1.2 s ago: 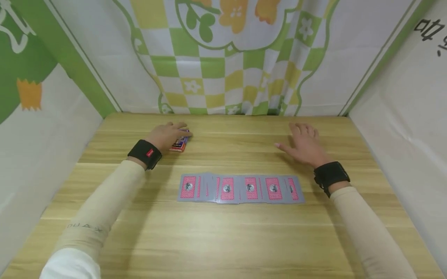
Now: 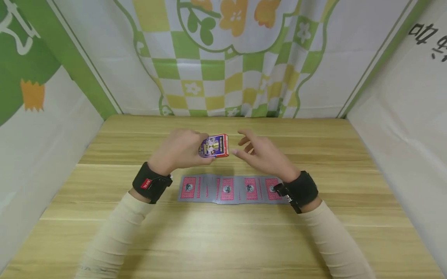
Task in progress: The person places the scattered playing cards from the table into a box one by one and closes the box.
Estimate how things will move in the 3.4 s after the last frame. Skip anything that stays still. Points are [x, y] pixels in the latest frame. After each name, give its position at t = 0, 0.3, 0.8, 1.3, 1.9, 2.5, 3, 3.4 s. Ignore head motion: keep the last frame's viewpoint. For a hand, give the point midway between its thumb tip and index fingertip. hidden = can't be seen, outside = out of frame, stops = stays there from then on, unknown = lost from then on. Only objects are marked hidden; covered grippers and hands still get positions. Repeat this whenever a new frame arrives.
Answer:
purple and red playing card box: [214, 146] [221, 145] [220, 150] [213, 149] [211, 147] [204, 144] [207, 146] [201, 148]
left hand: [203, 152] [209, 152] [221, 149] [217, 148] [217, 150] [211, 144] [214, 148] [206, 150]
right hand: [229, 142] [225, 138] [224, 140] [223, 139] [222, 142] [215, 144] [216, 145] [208, 149]

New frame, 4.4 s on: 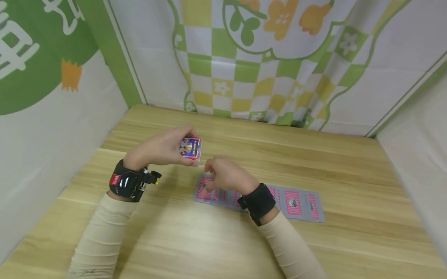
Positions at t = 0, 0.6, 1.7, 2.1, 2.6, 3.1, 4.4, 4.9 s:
purple and red playing card box: [189, 148] [195, 152] [195, 153] [195, 152] [196, 151] [197, 151] [201, 154] [200, 153]
pink-backed playing card: [205, 188] [206, 187] [208, 180] [213, 172] [225, 147] [222, 147] [215, 156] hidden
left hand: [191, 153] [198, 156] [198, 158] [197, 157] [198, 156] [201, 155] [203, 158] [203, 158]
right hand: [200, 180] [204, 185] [206, 177] [208, 167] [219, 137] [220, 139] [212, 150] [211, 152]

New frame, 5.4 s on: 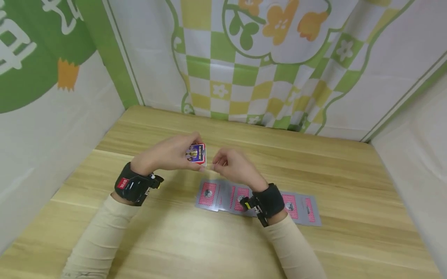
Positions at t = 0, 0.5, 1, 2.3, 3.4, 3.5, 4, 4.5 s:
pink-backed playing card: [207, 194] [207, 194] [211, 193] [231, 151] [215, 155] [216, 156] hidden hidden
right hand: [206, 166] [206, 191] [209, 187] [226, 143] [216, 148] [214, 152] [212, 157] [211, 190]

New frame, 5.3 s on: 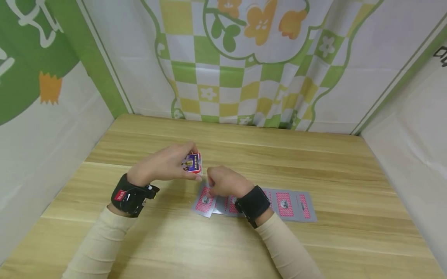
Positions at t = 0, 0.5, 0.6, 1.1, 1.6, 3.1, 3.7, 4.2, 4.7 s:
pink-backed playing card: [206, 199] [210, 190] [216, 181] [227, 163] [224, 163] hidden hidden hidden hidden
pink-backed playing card: hidden hidden [208, 197] [208, 197] [208, 197] [208, 197] [210, 195] [219, 175] [221, 162]
right hand: [206, 189] [213, 182] [218, 174] [227, 156] [224, 157] [209, 187] [208, 190] [221, 165] [225, 152]

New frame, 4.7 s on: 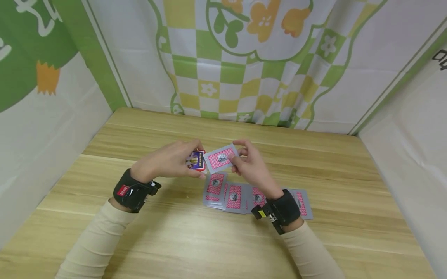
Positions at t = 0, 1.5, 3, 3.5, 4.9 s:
purple and red playing card box: [195, 160] [197, 162] [199, 163] [198, 163] [205, 167]
pink-backed playing card: [216, 183] [216, 183] [218, 187] [227, 164] [216, 166]
left hand: [198, 165] [201, 167] [201, 170] [201, 169] [207, 173]
right hand: [225, 149] [221, 153] [213, 179] [222, 154] [208, 161]

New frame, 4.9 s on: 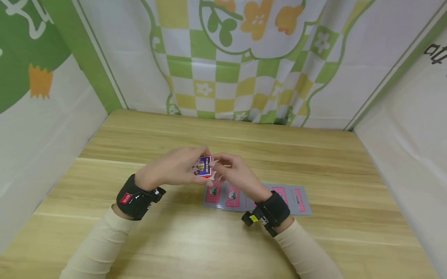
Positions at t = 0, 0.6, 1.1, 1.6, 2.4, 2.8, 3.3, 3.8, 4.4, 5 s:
pink-backed playing card: [214, 191] [213, 193] [217, 189] [220, 178] [218, 162] hidden hidden hidden hidden hidden
pink-backed playing card: hidden hidden hidden [213, 195] [213, 195] [213, 195] [213, 195] [215, 193] [220, 194] [229, 159]
right hand: [205, 161] [210, 182] [212, 188] [213, 167] [214, 154] [204, 159] [215, 175] [212, 190] [216, 178] [231, 150]

